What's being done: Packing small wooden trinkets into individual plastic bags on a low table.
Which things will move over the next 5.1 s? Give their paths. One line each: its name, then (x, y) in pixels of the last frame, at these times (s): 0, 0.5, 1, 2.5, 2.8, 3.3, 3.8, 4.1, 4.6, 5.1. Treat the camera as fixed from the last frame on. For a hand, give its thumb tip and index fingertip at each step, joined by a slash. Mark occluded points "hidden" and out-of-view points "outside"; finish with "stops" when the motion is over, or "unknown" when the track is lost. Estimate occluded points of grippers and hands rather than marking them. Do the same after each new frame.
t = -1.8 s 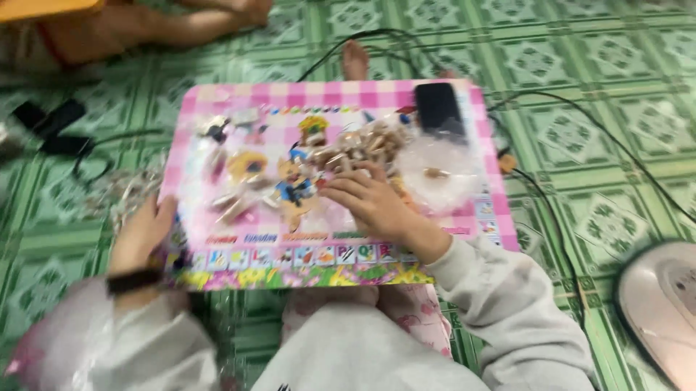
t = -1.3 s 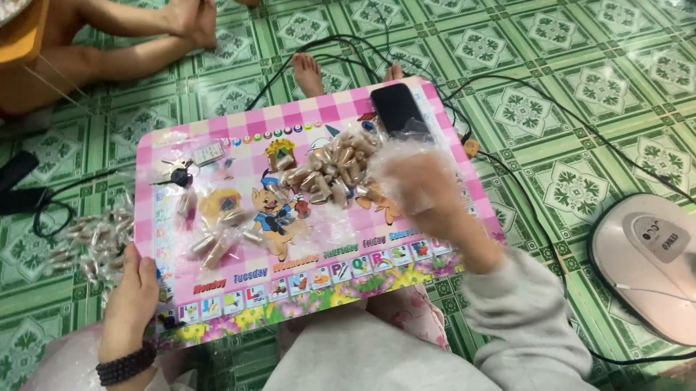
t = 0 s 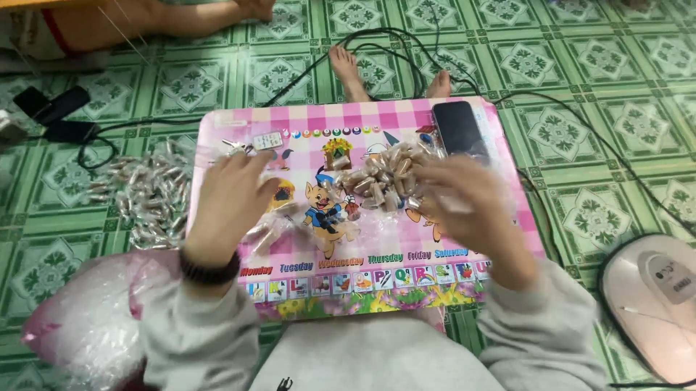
wooden trinket in small clear bag: hidden (256, 194) (344, 177) (359, 167) (359, 172) (357, 173) (366, 172) (362, 173) stops
left hand: (277, 179)/(271, 152) (293, 194)/(289, 193) (346, 178)/(347, 169) (363, 184)/(354, 165) (362, 185)/(356, 167) (349, 181)/(346, 157) (349, 178)/(360, 168) (351, 182)/(352, 155) (348, 184)/(350, 149) (348, 184)/(348, 148)
right hand: (425, 188)/(413, 171) (362, 189)/(352, 186) (348, 202)/(352, 166) (367, 188)/(367, 157) (364, 189)/(368, 169) (367, 189)/(374, 172) (374, 184)/(381, 166) (375, 181)/(383, 165) stops

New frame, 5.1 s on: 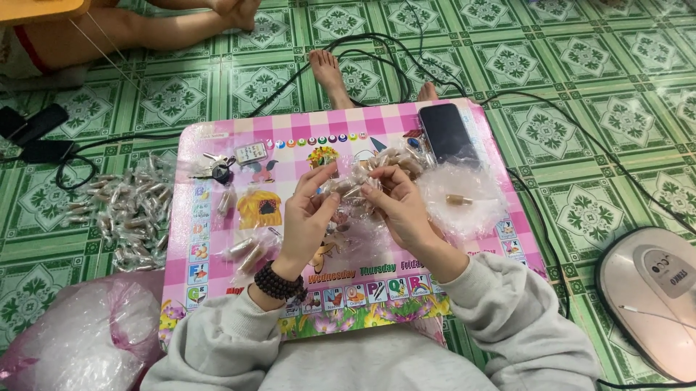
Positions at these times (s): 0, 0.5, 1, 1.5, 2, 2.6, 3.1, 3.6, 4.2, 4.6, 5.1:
left hand: (335, 196)/(333, 161) (338, 197)/(335, 160) (339, 199)/(332, 159) (336, 195)/(332, 188) (350, 209)/(345, 213) (335, 181)/(331, 184) (337, 183)/(331, 186) (337, 192)/(332, 193) (327, 208)/(318, 195) (339, 212)/(324, 190) (317, 199)/(325, 193)
right hand: (364, 189)/(372, 176) (364, 189)/(372, 178) (361, 190)/(370, 174) (355, 202)/(351, 185) (356, 198)/(348, 188) stops

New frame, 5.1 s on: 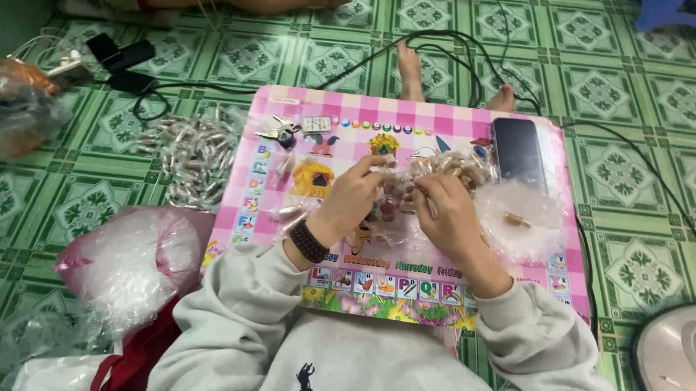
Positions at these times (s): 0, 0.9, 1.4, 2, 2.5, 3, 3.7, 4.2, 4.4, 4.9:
wooden trinket in small clear bag: hidden (306, 222) (306, 222) (306, 222) (298, 210) (394, 195) (404, 193) (421, 193) (421, 190) (433, 185)
left hand: (379, 182)/(388, 177) (414, 249)/(412, 255) (402, 217)/(407, 202) (391, 235)/(392, 228) (309, 218)/(301, 202) (404, 194)/(401, 178) (402, 201)/(400, 191) (394, 191)/(391, 183) (389, 181)/(385, 175) (379, 182)/(364, 150)
right hand: (416, 188)/(414, 181) (474, 192)/(475, 186) (426, 238)/(424, 226) (397, 277)/(399, 255) (383, 255)/(399, 229) (398, 210)/(406, 186) (409, 210)/(417, 185) (430, 202)/(436, 183) (433, 202)/(435, 183) (434, 189)/(446, 176)

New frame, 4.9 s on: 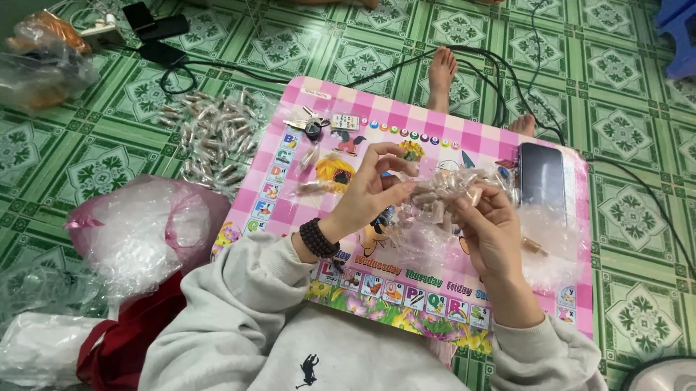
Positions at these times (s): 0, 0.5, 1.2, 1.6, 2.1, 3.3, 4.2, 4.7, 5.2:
wooden trinket in small clear bag: (470, 197) (499, 200) (470, 221) (486, 223) (413, 219) hidden hidden hidden hidden
left hand: (411, 186)/(401, 153) (407, 214)/(415, 209) (414, 209)/(430, 205) (420, 219)/(436, 191) (393, 233)/(405, 215) (399, 240)/(408, 225) (593, 262)/(600, 259) (443, 165)/(440, 153) (438, 184)/(432, 184)
right hand: (462, 201)/(475, 190) (497, 197)/(512, 182) (476, 218)/(476, 197) (493, 216)/(493, 193) (418, 239)/(406, 227) (440, 212)/(437, 201) (437, 221)/(440, 212) (479, 190)/(479, 163) (443, 199)/(443, 182)

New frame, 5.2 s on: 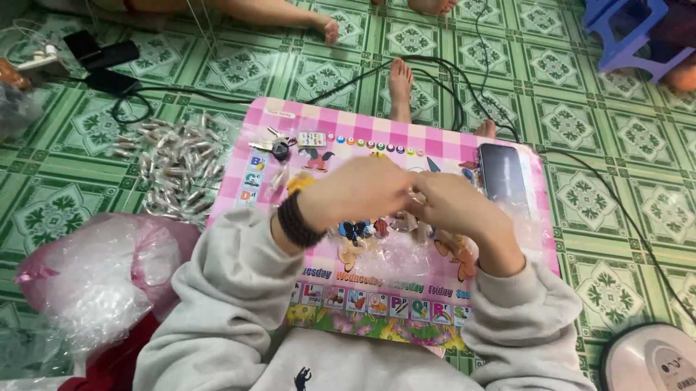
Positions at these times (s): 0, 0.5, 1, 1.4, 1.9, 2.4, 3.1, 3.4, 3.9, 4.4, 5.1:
left hand: (403, 192)/(398, 192) (375, 170)/(373, 172) (415, 218)/(419, 215) (377, 175)/(376, 188) (450, 288)/(451, 280) (391, 230)/(380, 234) (384, 218)/(380, 224) (393, 204)/(397, 201) (475, 347)/(483, 323) (501, 381)/(496, 371) (282, 208)/(269, 198)
right hand: (410, 205)/(409, 188) (410, 211)/(402, 187) (413, 217)/(404, 187) (409, 207)/(404, 185) (409, 214)/(405, 183) (417, 212)/(414, 188) (425, 204)/(425, 175) (442, 199)/(442, 165) (514, 186)/(512, 156) (480, 178)/(486, 141) (416, 218)/(413, 215)

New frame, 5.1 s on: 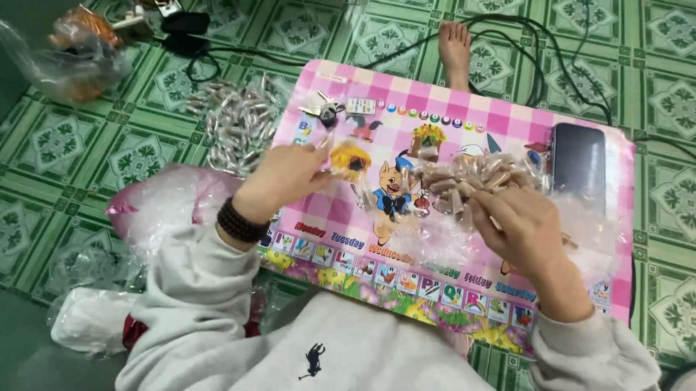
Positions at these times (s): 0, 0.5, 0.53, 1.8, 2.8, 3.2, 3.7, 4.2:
wooden trinket in small clear bag: (324, 176) (416, 179) (429, 184) (457, 197) (456, 187) (463, 194) (476, 189) (476, 185)
left hand: (328, 176)/(317, 164) (406, 183)/(413, 170) (417, 188)/(422, 177) (455, 210)/(465, 194) (456, 200)/(458, 193) (464, 207)/(458, 202) (464, 200)/(466, 193) (453, 189)/(459, 190)
right hand: (470, 198)/(467, 195) (435, 220)/(441, 189) (437, 217)/(446, 186) (455, 209)/(451, 204) (466, 205)/(472, 179) (457, 214)/(473, 189) (492, 197)/(491, 190) (488, 198)/(489, 177)

